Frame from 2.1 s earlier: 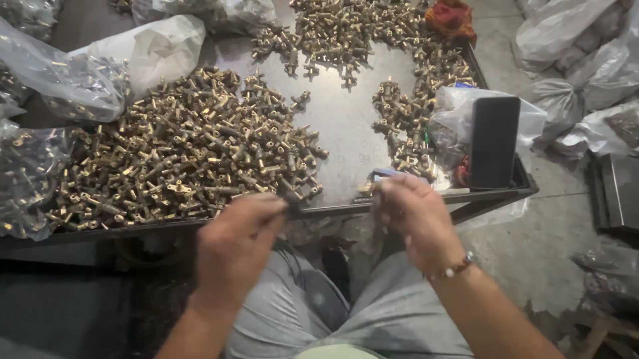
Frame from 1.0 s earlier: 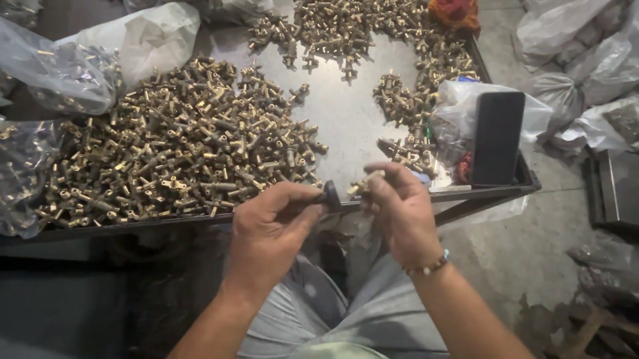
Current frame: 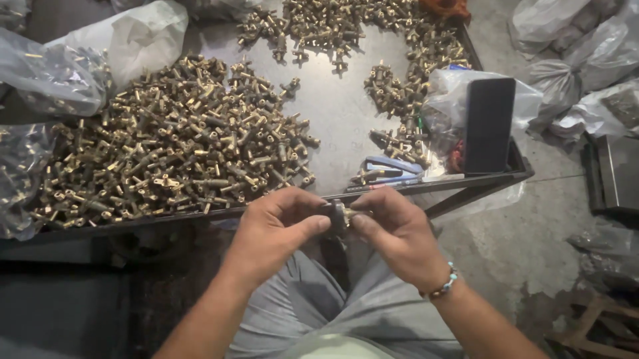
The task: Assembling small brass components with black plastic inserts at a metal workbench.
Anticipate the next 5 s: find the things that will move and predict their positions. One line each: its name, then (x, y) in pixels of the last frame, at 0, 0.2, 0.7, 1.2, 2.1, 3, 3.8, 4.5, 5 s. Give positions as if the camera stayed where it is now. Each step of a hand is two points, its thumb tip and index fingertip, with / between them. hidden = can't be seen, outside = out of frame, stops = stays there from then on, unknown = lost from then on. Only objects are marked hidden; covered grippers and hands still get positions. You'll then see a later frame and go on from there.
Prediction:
black round-headed tool: (336, 216) (343, 226) (286, 213) (314, 202) (332, 200) (305, 210) (326, 205) (332, 185) (329, 207)
brass valve fitting: (350, 216) (361, 225) hidden hidden hidden hidden hidden hidden hidden
brass valve fitting: hidden hidden hidden (368, 145) (346, 199) hidden hidden hidden hidden
brass valve fitting: hidden hidden hidden hidden hidden hidden (377, 125) (353, 186) (344, 208)
left hand: (324, 223)/(325, 209) (330, 234)/(332, 221) (279, 224)/(272, 212) (305, 212)/(303, 199) (317, 206)/(321, 195) (297, 220)/(293, 206) (317, 214)/(313, 198) (321, 194)/(321, 178) (317, 210)/(320, 203)
right hand: (355, 225)/(355, 210) (364, 219)/(358, 218) (346, 138)/(347, 108) (367, 145)/(370, 131) (354, 198)/(349, 191) (342, 111)/(350, 83) (376, 123)/(381, 119) (371, 183)/(355, 185) (360, 208)/(350, 197)

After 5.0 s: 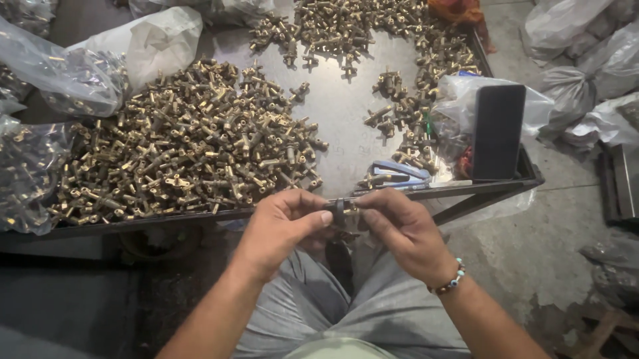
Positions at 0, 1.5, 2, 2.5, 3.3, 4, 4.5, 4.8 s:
black round-headed tool: (336, 213) (333, 209) (330, 180) (329, 204) (312, 198) (328, 191) (348, 188) (350, 193)
brass valve fitting: (377, 117) (375, 124) (349, 179) (341, 203) hidden hidden hidden hidden
brass valve fitting: hidden hidden hidden hidden hidden (366, 146) (365, 187) (366, 196)
left hand: (325, 216)/(328, 209) (321, 223)/(320, 207) (319, 189)/(317, 178) (315, 206)/(318, 199) (303, 211)/(298, 198) (317, 201)/(314, 188) (336, 201)/(336, 183) (339, 205)/(339, 189)
right hand: (368, 215)/(359, 204) (369, 133)/(378, 129) (357, 190)/(351, 177) (350, 213)/(342, 195) (349, 126)/(349, 96) (382, 144)/(372, 140) (381, 170)/(366, 183) (375, 176)/(364, 192)

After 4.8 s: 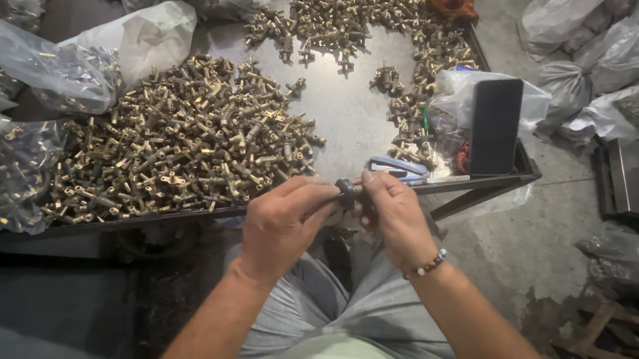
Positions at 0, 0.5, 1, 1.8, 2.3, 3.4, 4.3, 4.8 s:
black round-headed tool: (344, 192) (339, 197) (329, 181) (357, 156) (357, 158) (345, 192) (313, 189) (323, 171)
brass valve fitting: (361, 194) (356, 196) (370, 121) hidden hidden hidden hidden hidden
bunch of brass fittings: (386, 80) (386, 80) (386, 80) (379, 85) (399, 109) stops
brass valve fitting: hidden hidden hidden hidden (396, 129) (359, 189) hidden hidden
left hand: (334, 205)/(334, 189) (329, 207)/(326, 192) (320, 191)/(318, 177) (348, 163)/(346, 158) (348, 167)/(345, 157) (336, 192)/(339, 187) (307, 198)/(302, 188) (315, 182)/(310, 172)
right hand: (371, 174)/(360, 191) (363, 190)/(356, 206) (387, 119)/(371, 121) (377, 87)/(379, 76) (391, 142)/(396, 117) (367, 202)/(367, 190) (353, 149)/(348, 133) (376, 145)/(371, 137)

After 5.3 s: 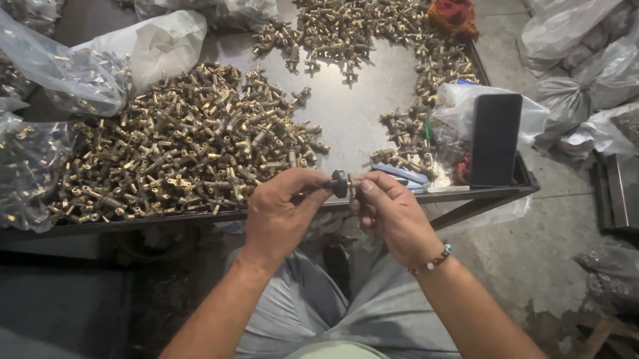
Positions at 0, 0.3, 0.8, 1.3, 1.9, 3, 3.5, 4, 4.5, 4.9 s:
black round-headed tool: (338, 183) (338, 200) (328, 192) (330, 211) (339, 186) (337, 203) (319, 205) (335, 190) (351, 201) (341, 193)
brass valve fitting: (356, 191) (350, 201) (384, 186) hidden hidden hidden hidden hidden hidden hidden
brass valve fitting: hidden hidden hidden (383, 155) (376, 156) (391, 203) hidden hidden hidden hidden
brass valve fitting: hidden hidden hidden hidden hidden hidden (379, 183) (373, 182) (363, 203) (356, 193)
left hand: (327, 192)/(327, 180) (326, 202)/(328, 197) (321, 201)/(318, 191) (321, 221)/(319, 210) (329, 197)/(326, 186) (332, 212)/(329, 199) (311, 213)/(307, 201) (326, 199)/(325, 187) (341, 208)/(341, 195) (332, 201)/(329, 193)
right hand: (368, 183)/(357, 184) (358, 200)/(350, 195) (391, 168)/(381, 187) (387, 147)/(388, 145) (389, 163)/(384, 154) (390, 199)/(383, 201) (385, 186)/(376, 175) (383, 187)/(385, 183) (373, 207)/(369, 200) (368, 186)/(365, 181)

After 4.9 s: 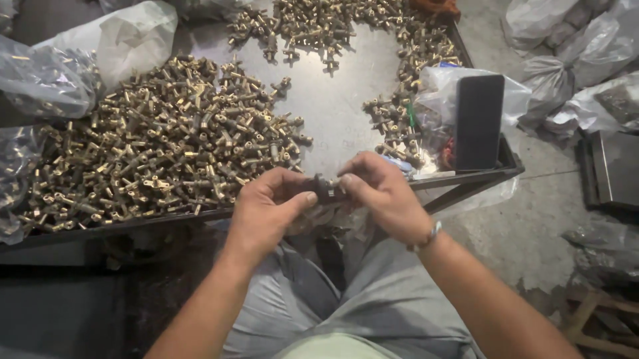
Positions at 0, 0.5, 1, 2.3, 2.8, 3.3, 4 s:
black round-headed tool: (321, 188) (285, 194) (302, 205) (286, 187) (261, 181) (287, 198) (299, 175)
brass valve fitting: (336, 187) (269, 149) hidden hidden hidden hidden hidden
brass valve fitting: hidden hidden (357, 121) (301, 179) (300, 153) hidden hidden
brass valve fitting: hidden hidden hidden (373, 133) (373, 133) (360, 131) (321, 177)
left hand: (311, 197)/(308, 189) (278, 206)/(273, 194) (295, 215)/(291, 202) (275, 191)/(277, 184) (256, 195)/(247, 183) (279, 206)/(274, 194) (292, 186)/(290, 176)
right hand: (348, 180)/(344, 175) (293, 142)/(282, 119) (358, 118)/(357, 116) (308, 188)/(304, 180) (304, 142)/(298, 144) (362, 130)/(360, 126) (332, 176)/(324, 170)

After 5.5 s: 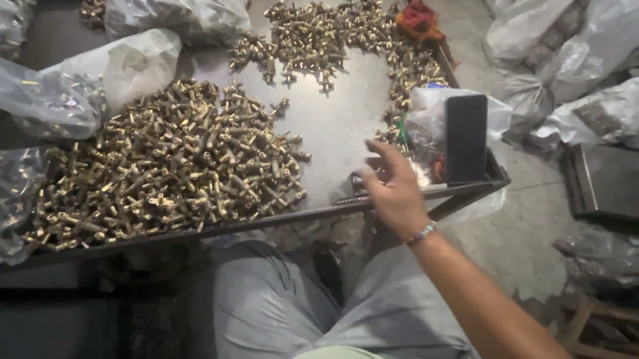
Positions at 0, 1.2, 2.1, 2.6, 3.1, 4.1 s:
black round-headed tool: hidden hidden hidden (322, 167) (321, 176) (333, 187)
brass valve fitting: hidden (359, 152) (351, 144) (341, 167) (352, 173) (348, 189)
right hand: (361, 172)/(367, 144) (379, 160)/(386, 143) (353, 149)/(356, 141) (354, 170)/(350, 156) (362, 172)/(358, 158) (358, 196)/(351, 183)

